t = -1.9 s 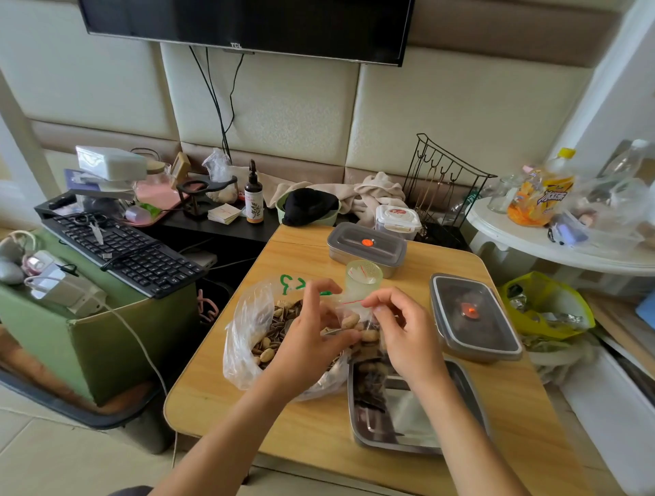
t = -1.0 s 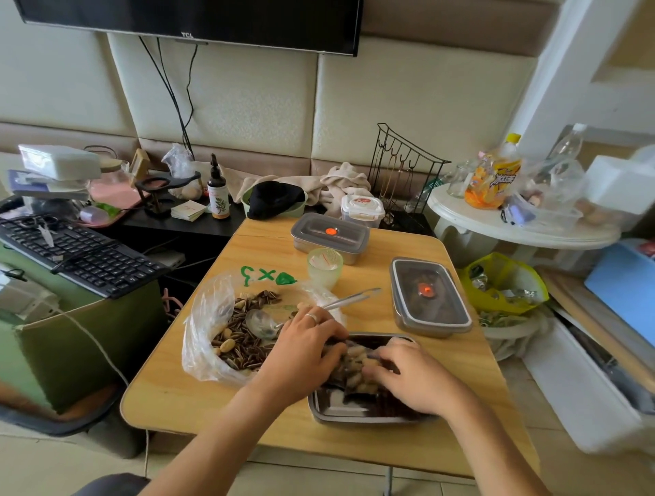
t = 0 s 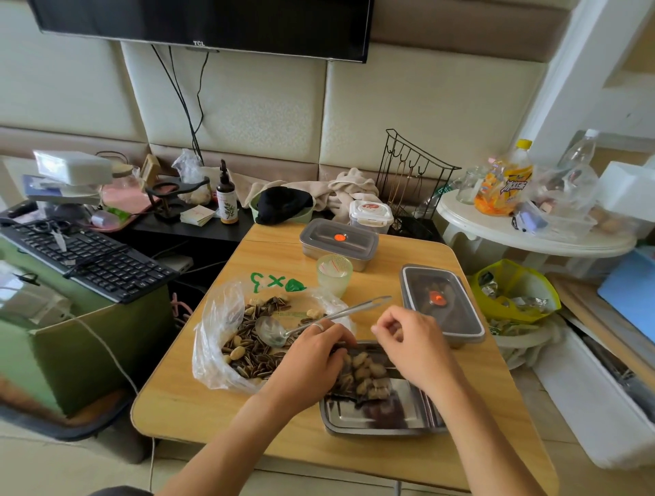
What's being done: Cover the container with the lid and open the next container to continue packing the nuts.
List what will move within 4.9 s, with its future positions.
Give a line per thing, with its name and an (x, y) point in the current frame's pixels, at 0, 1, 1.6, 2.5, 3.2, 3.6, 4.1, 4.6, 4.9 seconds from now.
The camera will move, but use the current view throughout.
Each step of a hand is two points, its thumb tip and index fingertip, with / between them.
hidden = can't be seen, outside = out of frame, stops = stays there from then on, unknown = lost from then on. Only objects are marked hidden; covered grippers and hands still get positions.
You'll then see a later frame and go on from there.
small clear zip bag with red seal: hidden hidden (300, 303) (291, 317) (282, 312) (291, 316) (294, 324) stops
left hand: (341, 345)/(355, 340) (302, 314)/(315, 317) (291, 284)/(288, 280) (295, 308)/(294, 317) (285, 308)/(288, 314) (287, 311)/(293, 314) (289, 320)/(298, 325) (288, 316)/(288, 324) (284, 318)/(282, 325)
right hand: (373, 325)/(379, 332) (342, 262)/(328, 265) (311, 292)/(304, 291) (305, 305)/(308, 306) (279, 315)/(287, 309) (298, 310)/(295, 315) (295, 308)/(296, 316) (297, 310)/(298, 318) (296, 314)/(301, 316)

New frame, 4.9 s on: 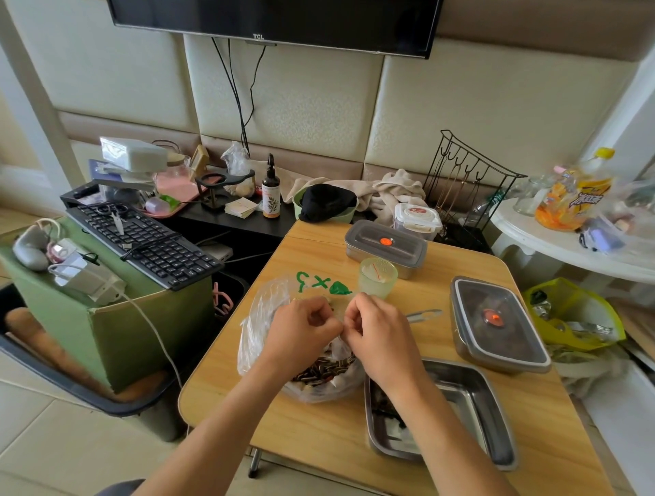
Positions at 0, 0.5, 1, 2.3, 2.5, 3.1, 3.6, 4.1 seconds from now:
small clear zip bag with red seal: (341, 335) (343, 335) (339, 323) (320, 315) (305, 309) (276, 298) (275, 283) (272, 285)
long metal spoon: (414, 317) (414, 317) (414, 317) (365, 330) (367, 329) (352, 313) (343, 287) (348, 294)
left hand: (332, 323)/(330, 330) (339, 324)/(336, 331) (329, 328)/(321, 320) (323, 324)/(319, 317) (303, 310)/(302, 307) (284, 309)/(279, 318) (296, 279)/(281, 303) (290, 283)/(293, 294)
right hand: (345, 320)/(351, 323) (348, 314)/(348, 321) (358, 320)/(354, 311) (405, 314)/(387, 312) (425, 329)/(413, 310) (383, 291)/(372, 300) (363, 280)/(361, 286) (373, 282)/(367, 291)

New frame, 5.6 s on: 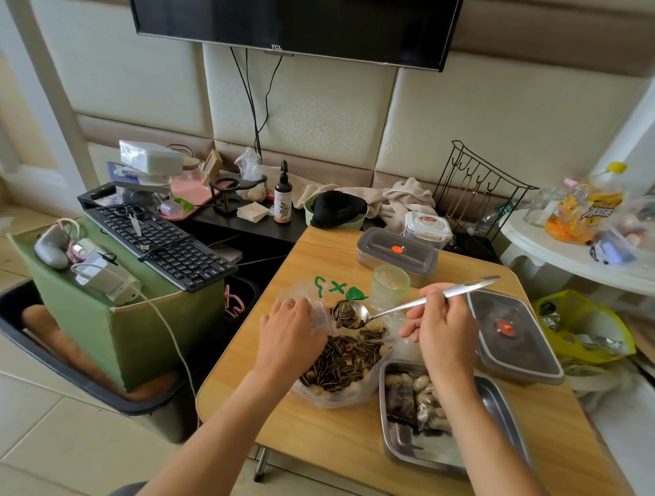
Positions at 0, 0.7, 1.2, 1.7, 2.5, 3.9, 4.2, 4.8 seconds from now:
small clear zip bag with red seal: (318, 317) (342, 322) (349, 322) (353, 325) (353, 316) (304, 294) (275, 292) (282, 314)
long metal spoon: (407, 305) (408, 306) (421, 304) (414, 310) (400, 300) (397, 314) (367, 308) (357, 308)
left hand: (317, 316)/(311, 313) (363, 333)/(335, 311) (375, 341)/(343, 319) (372, 341)/(347, 329) (381, 323)/(356, 317) (321, 283)/(315, 285) (294, 280)/(285, 284) (280, 282)/(290, 298)
right hand: (434, 292)/(417, 297) (426, 292)/(410, 300) (437, 293)/(424, 295) (432, 294)/(418, 304) (417, 296)/(407, 296) (412, 296)/(403, 304) (380, 298)/(371, 299) (352, 300)/(347, 307)

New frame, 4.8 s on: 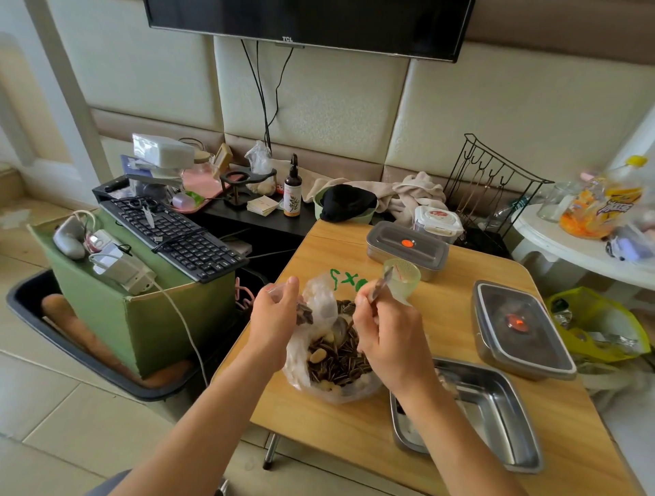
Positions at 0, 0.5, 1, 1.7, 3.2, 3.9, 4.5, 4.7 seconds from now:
small clear zip bag with red seal: (293, 305) (294, 287) (341, 311) (359, 307) (364, 309) (361, 304) (366, 313) (368, 311)
long metal spoon: (368, 300) (404, 303) (448, 299) (441, 292) (428, 292) (458, 291) (411, 311) (404, 314)
left hand: (291, 274)/(300, 290) (310, 275)/(299, 281) (359, 310)/(338, 298) (377, 314)/(358, 310) (385, 306)/(366, 298) (371, 304)/(365, 287) (387, 324)/(368, 284) (386, 326)/(370, 285)
right hand: (364, 291)/(359, 299) (423, 288)/(408, 296) (475, 289)/(454, 293) (452, 284)/(436, 287) (436, 291)/(422, 297) (470, 281)/(453, 283) (421, 300)/(409, 322) (409, 299)/(405, 323)

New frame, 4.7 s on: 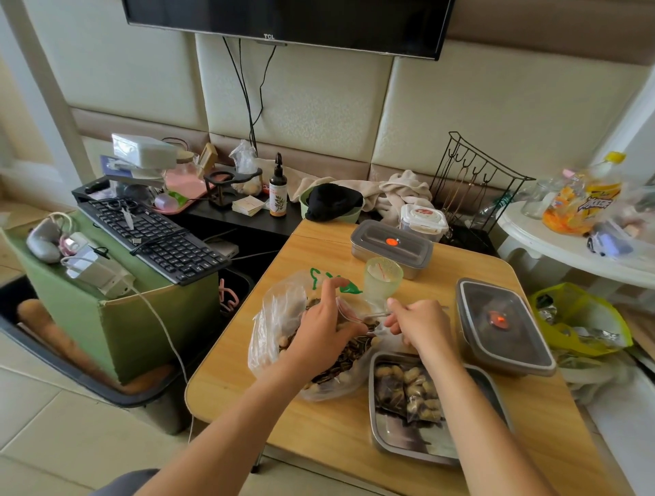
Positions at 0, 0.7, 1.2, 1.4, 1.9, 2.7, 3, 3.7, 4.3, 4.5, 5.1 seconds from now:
long metal spoon: (381, 314) (433, 304) stops
left hand: (366, 326)/(351, 285) (369, 315)/(347, 290) (360, 313)/(348, 292) (355, 308)/(346, 291) (354, 294)/(355, 297) (348, 289)/(354, 296) (351, 291)/(355, 298) (358, 291)/(361, 295) (356, 289)/(361, 293) (356, 288)/(359, 293) (352, 289)/(353, 300)
right hand: (391, 298)/(386, 322) (360, 289)/(353, 295) (362, 309)/(362, 310) (366, 308)/(366, 309) (368, 291)/(374, 280) (363, 293)/(361, 296) (366, 295)/(364, 300) (365, 293)/(362, 300) stops

